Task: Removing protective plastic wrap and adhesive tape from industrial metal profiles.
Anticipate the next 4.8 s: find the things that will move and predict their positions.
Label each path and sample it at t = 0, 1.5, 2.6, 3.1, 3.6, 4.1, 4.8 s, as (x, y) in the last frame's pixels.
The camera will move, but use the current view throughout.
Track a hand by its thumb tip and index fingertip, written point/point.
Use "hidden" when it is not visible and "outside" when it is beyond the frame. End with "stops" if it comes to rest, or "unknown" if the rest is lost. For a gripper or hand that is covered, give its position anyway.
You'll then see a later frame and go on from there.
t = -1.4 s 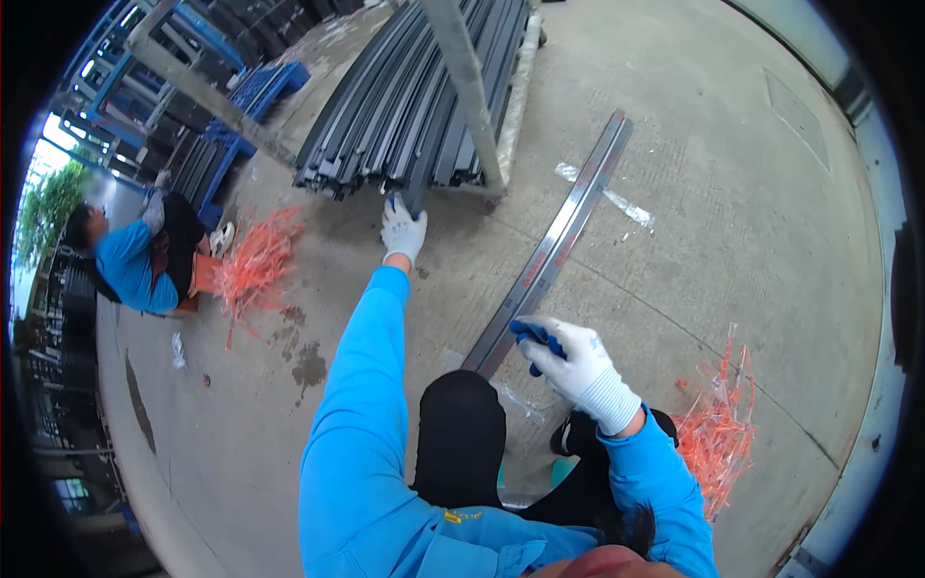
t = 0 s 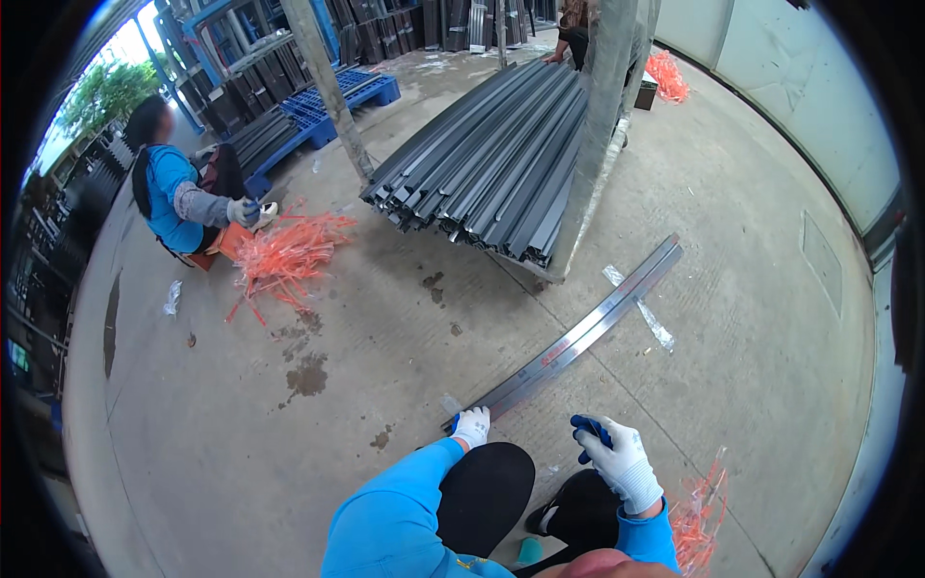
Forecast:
long gray metal profile: (585, 337) (605, 359) (624, 347) (656, 384) (643, 417) (634, 418) (647, 420)
small scraper knife: (590, 426) (576, 433) (576, 426) (605, 384) (592, 387) (605, 391) (611, 390)
left hand: (483, 422)/(483, 405) (497, 440)/(497, 432) (502, 426)/(510, 410) (568, 378)/(573, 388) (566, 391)/(571, 415) (580, 419)/(576, 424) (574, 409)/(576, 421)
right hand: (585, 439)/(582, 425) (573, 446)/(568, 430) (572, 436)/(572, 425) (598, 390)/(596, 406) (593, 374)/(588, 394) (606, 379)/(598, 401) (618, 376)/(605, 399)

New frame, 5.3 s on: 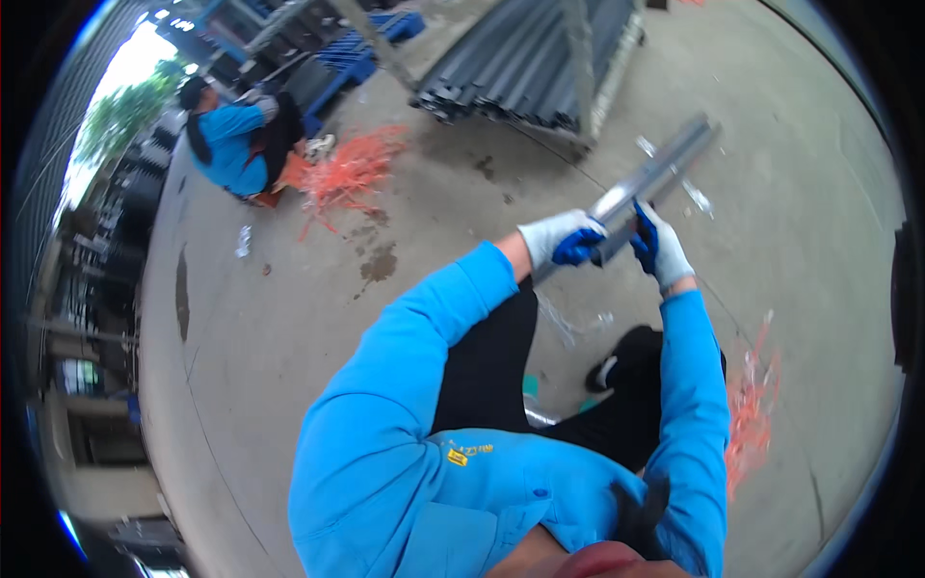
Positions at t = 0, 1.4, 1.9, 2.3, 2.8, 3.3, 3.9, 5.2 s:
long gray metal profile: (650, 198) (601, 205) (607, 204) (606, 202) (608, 201) (616, 203) (629, 188) (562, 210)
small scraper knife: (639, 217) (571, 252) (588, 233) (573, 252) (607, 218) (595, 249) (639, 215) (596, 216)
orange and clear protective film strip: hidden (595, 210) (595, 210) (595, 210) (595, 210) (604, 212) (604, 220) (573, 233)
left hand: (597, 254)/(605, 255) (574, 250)/(574, 232) (574, 256)/(584, 232) (578, 241)/(582, 232) (582, 234)/(585, 223) (592, 220)/(598, 233) (599, 229)/(603, 234) (564, 211)/(553, 160)
right hand: (648, 200)/(630, 215) (570, 266)/(582, 243) (574, 243)/(588, 226) (574, 254)/(575, 237) (585, 239)/(587, 231) (584, 253)/(584, 236) (630, 216)/(634, 207) (591, 220)/(599, 209)

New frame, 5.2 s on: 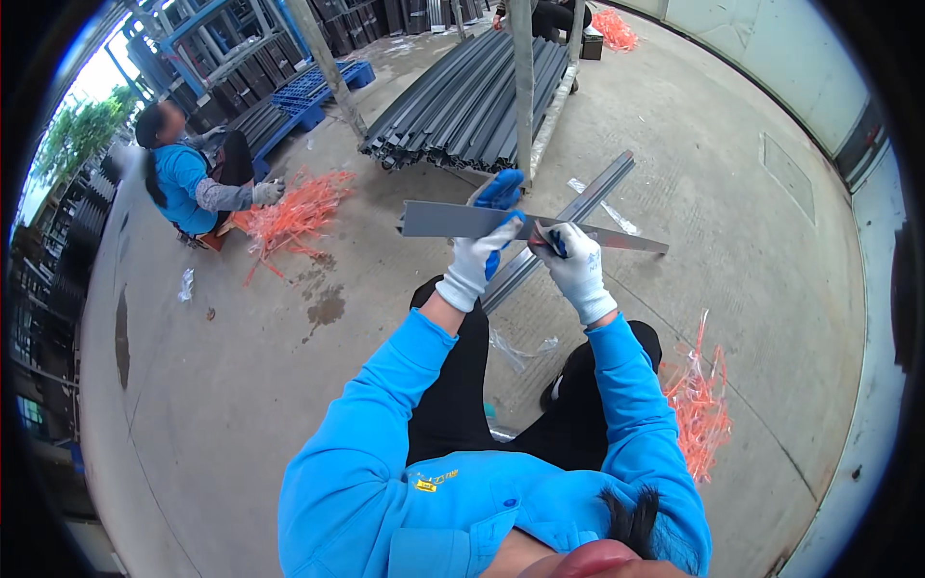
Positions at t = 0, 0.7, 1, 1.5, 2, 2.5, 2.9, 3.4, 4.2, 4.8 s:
long gray metal profile: (526, 227) (530, 202) (530, 209) (510, 234) (494, 240) (482, 240) (495, 232) (498, 231) (490, 232) (483, 233)
small scraper knife: (549, 238) (707, 316) (769, 299) (585, 228) (534, 245) (544, 236) (566, 231) (570, 229) (567, 230) (563, 231)
orange and clear protective film strip: (541, 240) (648, 269) (670, 251) (608, 236) (604, 213) (572, 203) hidden hidden hidden hidden
left hand: (526, 230)/(515, 190) (525, 185)/(517, 159) (509, 194)/(506, 171) (474, 217)/(475, 203) (426, 224)/(431, 219) (439, 224)/(446, 219) (474, 225)/(467, 217) (467, 217)/(464, 214) stops
right hand: (545, 243)/(552, 232) (702, 319)/(704, 307) (772, 297)/(767, 280) (584, 224)/(579, 220) (536, 254)/(544, 243) (544, 251)/(544, 230) (567, 249)/(562, 227) (566, 248)/(564, 227) (559, 248)/(569, 233) (558, 248)/(569, 234)

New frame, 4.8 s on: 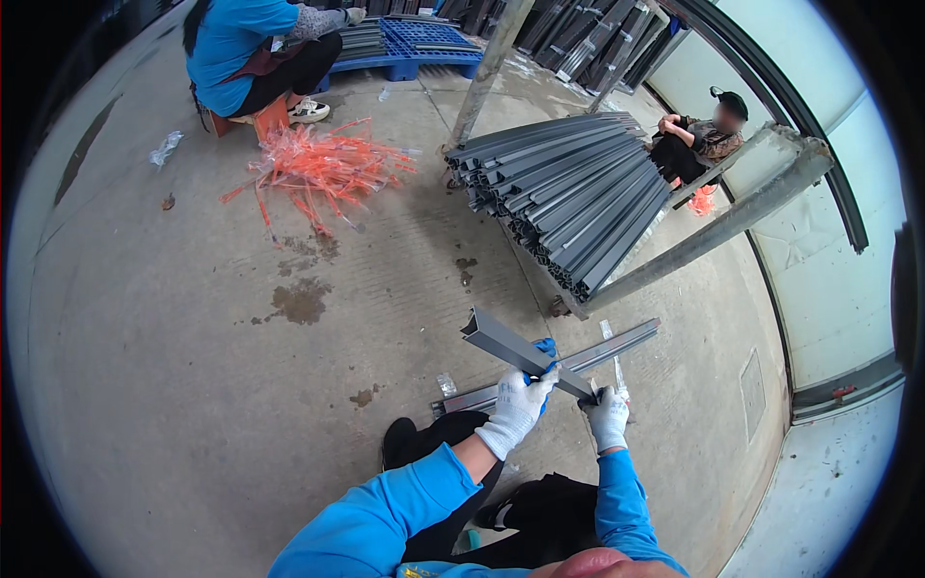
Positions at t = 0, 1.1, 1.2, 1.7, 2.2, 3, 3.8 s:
long gray metal profile: (538, 363) (542, 369) (542, 370) (547, 374) (549, 374) (565, 381) (546, 368)
small scraper knife: (596, 393) (589, 390) (590, 391) (593, 394) (599, 398) (609, 402) (639, 389)
left hand: (557, 374)/(550, 351) (553, 370)/(546, 349) (553, 370)/(546, 349) (556, 380)/(552, 357) (557, 378)/(555, 357) (552, 373)/(548, 351) (544, 358)/(537, 337)
right hand: (582, 404)/(599, 398) (580, 405)/(596, 397) (580, 403)/(597, 396) (582, 407)/(599, 401) (586, 407)/(599, 403) (606, 404)/(604, 406) (637, 394)/(633, 392)

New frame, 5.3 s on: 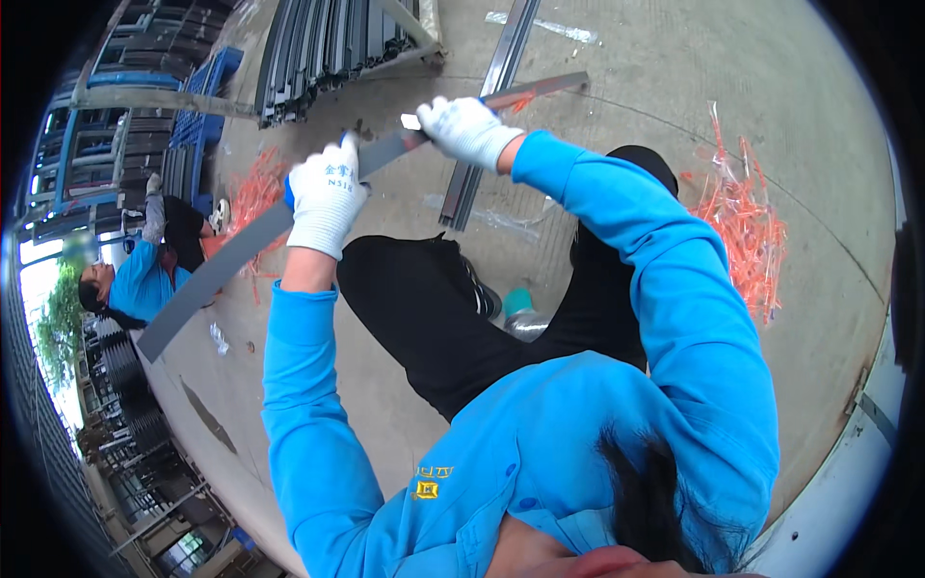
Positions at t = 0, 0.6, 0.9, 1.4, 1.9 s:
long gray metal profile: (369, 159) (364, 168) (331, 143) (358, 137) (453, 119)
small scraper knife: (413, 121) (418, 146) (550, 41) (848, 132) (836, 337)
orange and clear protective film strip: (513, 101) (409, 147) (467, 64) (706, 49) (756, 199)
left hand: (361, 169)/(346, 144) (361, 183)/(327, 184) (303, 208)/(275, 216) (279, 258)/(254, 247) (285, 223)/(259, 218)
right hand: (435, 130)/(434, 118) (432, 161)/(434, 146) (554, 45)/(550, 40) (838, 124)/(831, 127) (841, 330)/(838, 322)

